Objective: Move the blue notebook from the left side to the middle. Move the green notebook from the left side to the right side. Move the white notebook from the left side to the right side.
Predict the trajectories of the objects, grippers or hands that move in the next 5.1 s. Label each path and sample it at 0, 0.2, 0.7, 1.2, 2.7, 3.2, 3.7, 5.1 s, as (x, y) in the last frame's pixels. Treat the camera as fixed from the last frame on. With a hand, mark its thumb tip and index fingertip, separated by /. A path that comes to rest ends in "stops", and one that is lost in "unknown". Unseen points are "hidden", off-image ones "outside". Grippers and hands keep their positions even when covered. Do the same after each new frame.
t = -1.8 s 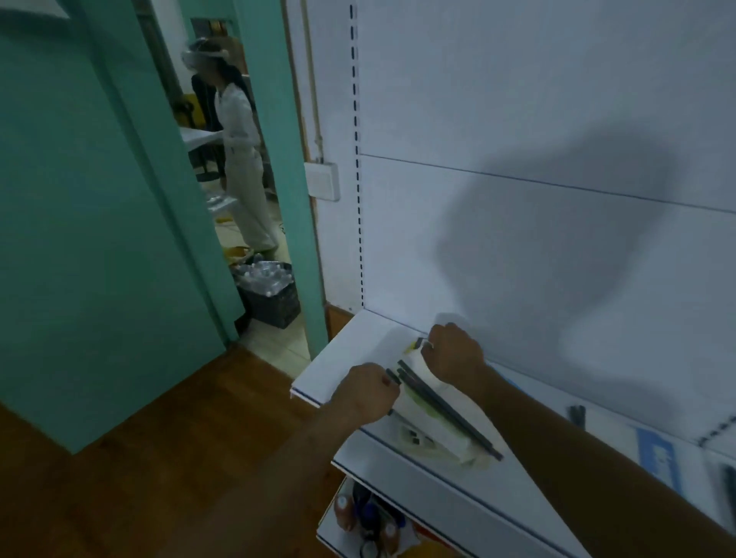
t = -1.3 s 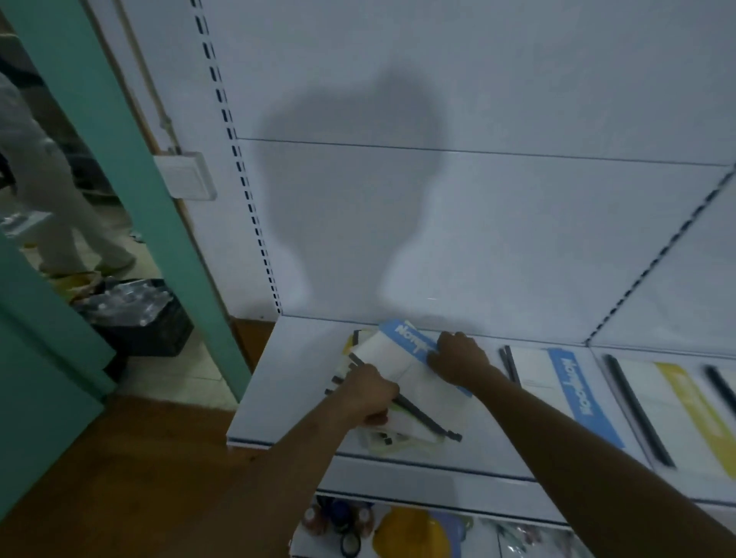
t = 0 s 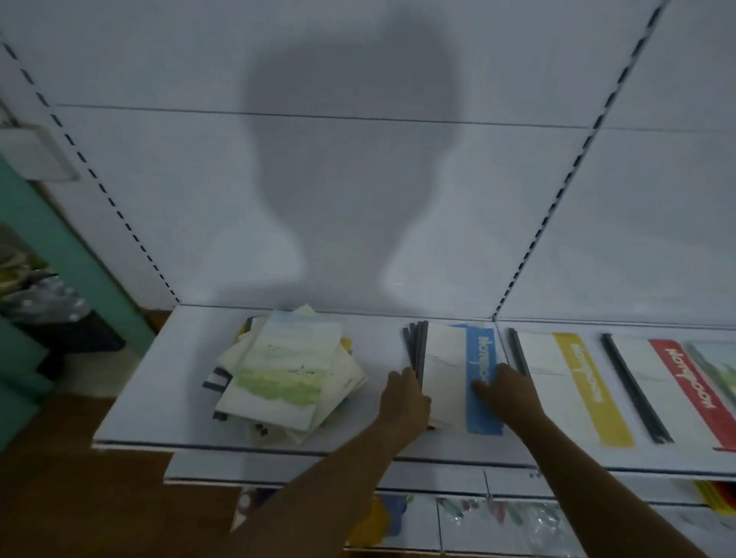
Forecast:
green meadow-cover notebook: (282, 368) (282, 368) (286, 362) (308, 378) outside outside outside hidden
left hand: (427, 393)/(412, 379) (401, 370)/(390, 361) (266, 378)/(242, 360) (275, 363)/(263, 351) outside outside outside outside
right hand: (474, 379)/(492, 378) (460, 366)/(483, 346) (299, 359)/(329, 347) (331, 367)/(349, 373) outside outside outside outside

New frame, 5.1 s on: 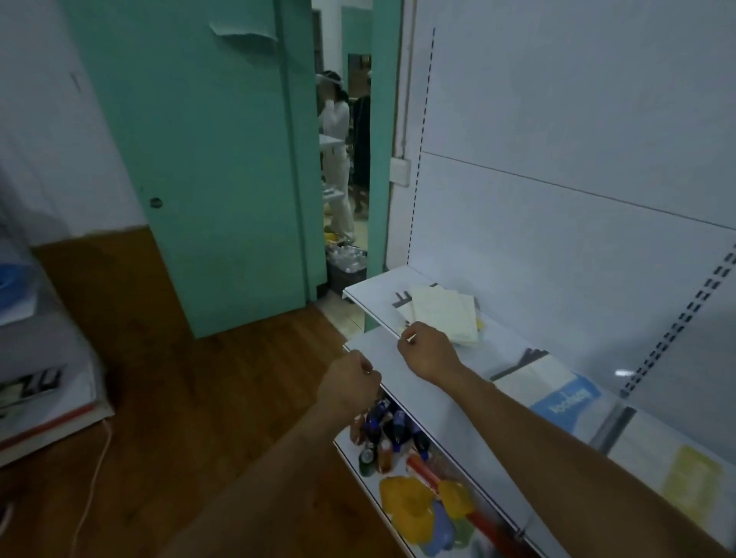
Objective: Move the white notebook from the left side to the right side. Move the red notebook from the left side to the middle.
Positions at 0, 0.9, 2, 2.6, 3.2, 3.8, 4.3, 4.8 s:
plain white notebook: (444, 313) (442, 327) (563, 430) outside hidden outside outside outside
left hand: (379, 369)/(374, 369) (414, 289)/(412, 290) (525, 341)/(531, 355) outside unknown
right hand: (402, 338)/(404, 338) (453, 298)/(466, 302) (559, 403)/(569, 428) unknown

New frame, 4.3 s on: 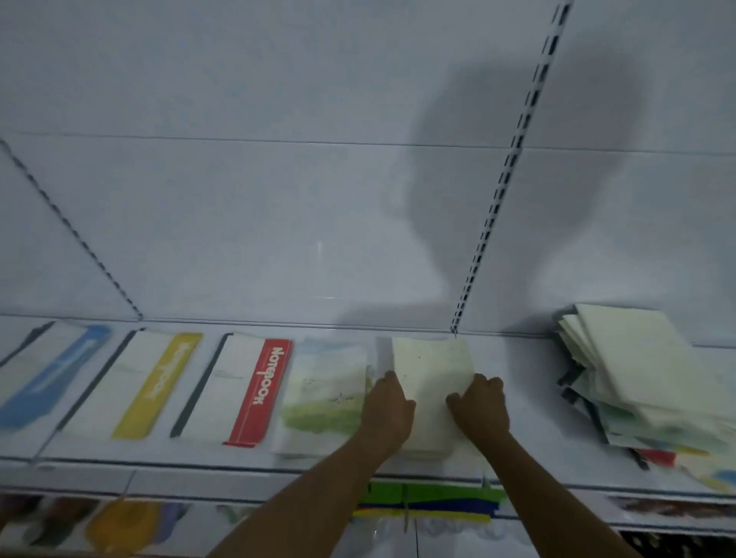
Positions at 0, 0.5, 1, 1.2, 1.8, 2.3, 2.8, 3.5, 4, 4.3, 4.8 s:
red-striped notebook: outside outside outside outside outside outside outside outside outside (234, 528) (234, 381)
left hand: (414, 396)/(396, 382) (165, 361)/(165, 352) outside outside outside outside outside outside outside (166, 502)/(205, 451) (188, 390)/(199, 358)
right hand: (452, 398)/(469, 389) (213, 327)/(225, 319) outside outside outside outside outside outside outside outside/(261, 546) (238, 367)/(252, 367)

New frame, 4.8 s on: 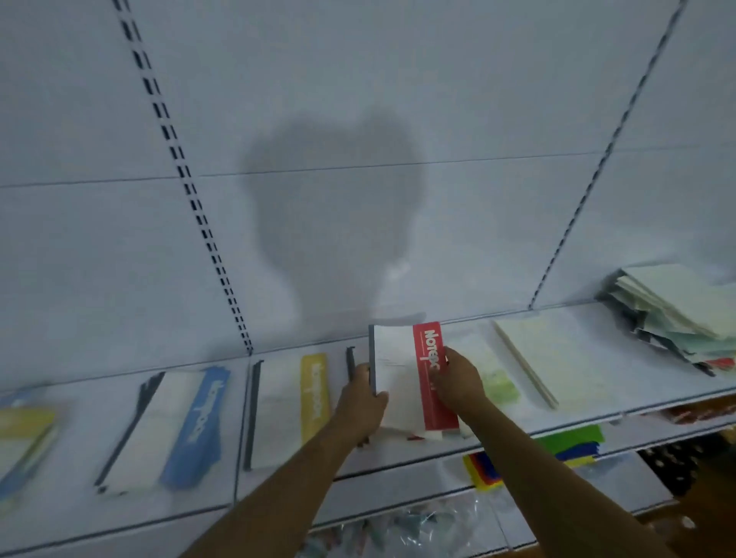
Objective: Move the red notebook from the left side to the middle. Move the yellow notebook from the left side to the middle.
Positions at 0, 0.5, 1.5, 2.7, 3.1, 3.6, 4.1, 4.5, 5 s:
red-striped notebook: (411, 377) (395, 391) hidden hidden (393, 383) stops
yellow-striped notebook: (17, 443) (17, 443) (17, 443) outside (46, 461) outside outside (335, 409) (291, 401)
left hand: (384, 391)/(374, 364) (370, 418)/(365, 418) outside outside outside (187, 552)/(226, 511) (338, 546)/(351, 515) (282, 405)/(285, 384) (254, 413)/(250, 397)
right hand: (430, 359)/(431, 359) (411, 376)/(421, 366) outside outside outside/(29, 448) outside outside (341, 408)/(367, 389) (307, 392)/(325, 375)

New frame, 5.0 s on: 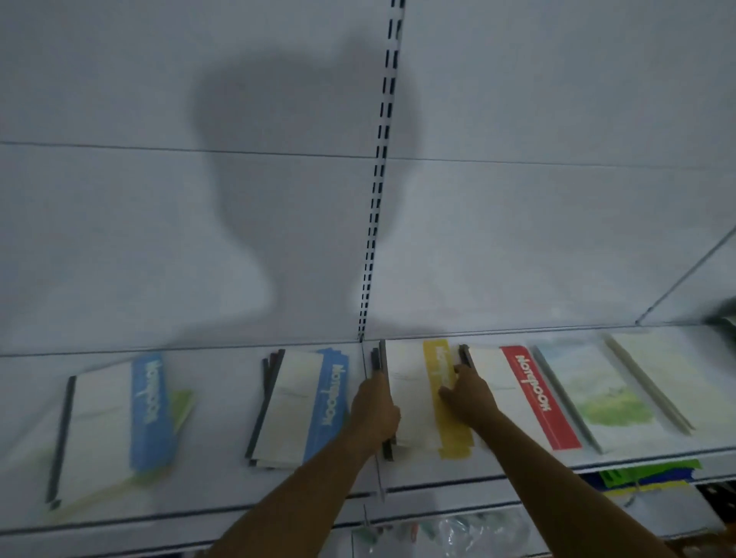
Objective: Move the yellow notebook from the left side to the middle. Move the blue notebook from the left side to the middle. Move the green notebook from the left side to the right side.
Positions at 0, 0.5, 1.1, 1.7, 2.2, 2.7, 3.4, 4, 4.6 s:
blue-striped notebook: (115, 426) (115, 426) (115, 426) (115, 426) (121, 422) (127, 433) (301, 411) (309, 407) (309, 407)
green illustrated notebook: (181, 408) (181, 408) (181, 408) (181, 408) (181, 408) (181, 408) (181, 408) (181, 408) (118, 437)
left hand: (394, 403)/(384, 386) (375, 400)/(362, 393) outside outside (40, 441)/(35, 451) (49, 460)/(56, 452) (248, 427)/(246, 406) (159, 411)/(156, 408) (52, 459)/(56, 478)
right hand: (443, 388)/(455, 372) (400, 362)/(406, 349) (66, 463)/(87, 459) outside/(23, 455) (122, 396)/(152, 385) (118, 411)/(148, 407) (302, 406)/(326, 393) (200, 372)/(221, 359) (116, 419)/(158, 394)

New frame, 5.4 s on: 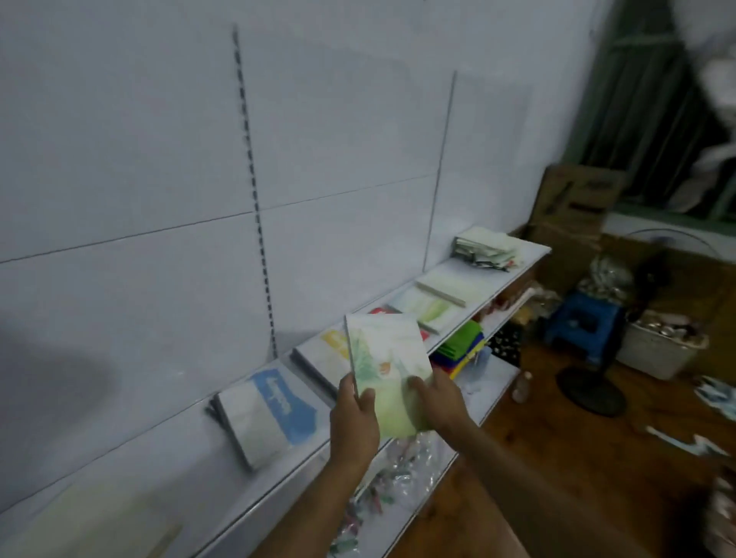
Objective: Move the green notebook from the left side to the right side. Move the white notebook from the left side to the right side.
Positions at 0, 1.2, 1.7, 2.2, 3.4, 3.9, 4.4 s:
green illustrated notebook: (389, 372) (576, 291) (490, 250) (472, 256) hidden hidden hidden
plain white notebook: (98, 527) (98, 527) (98, 527) (98, 527) (98, 527) (98, 527) (77, 552)
left hand: (368, 387)/(360, 375) (537, 300)/(540, 301) (444, 286)/(435, 286) (448, 306)/(429, 301) outside outside outside
right hand: (409, 378)/(414, 380) (580, 307)/(584, 308) (474, 277)/(475, 277) (442, 295)/(443, 293) outside outside (105, 503)/(123, 483)

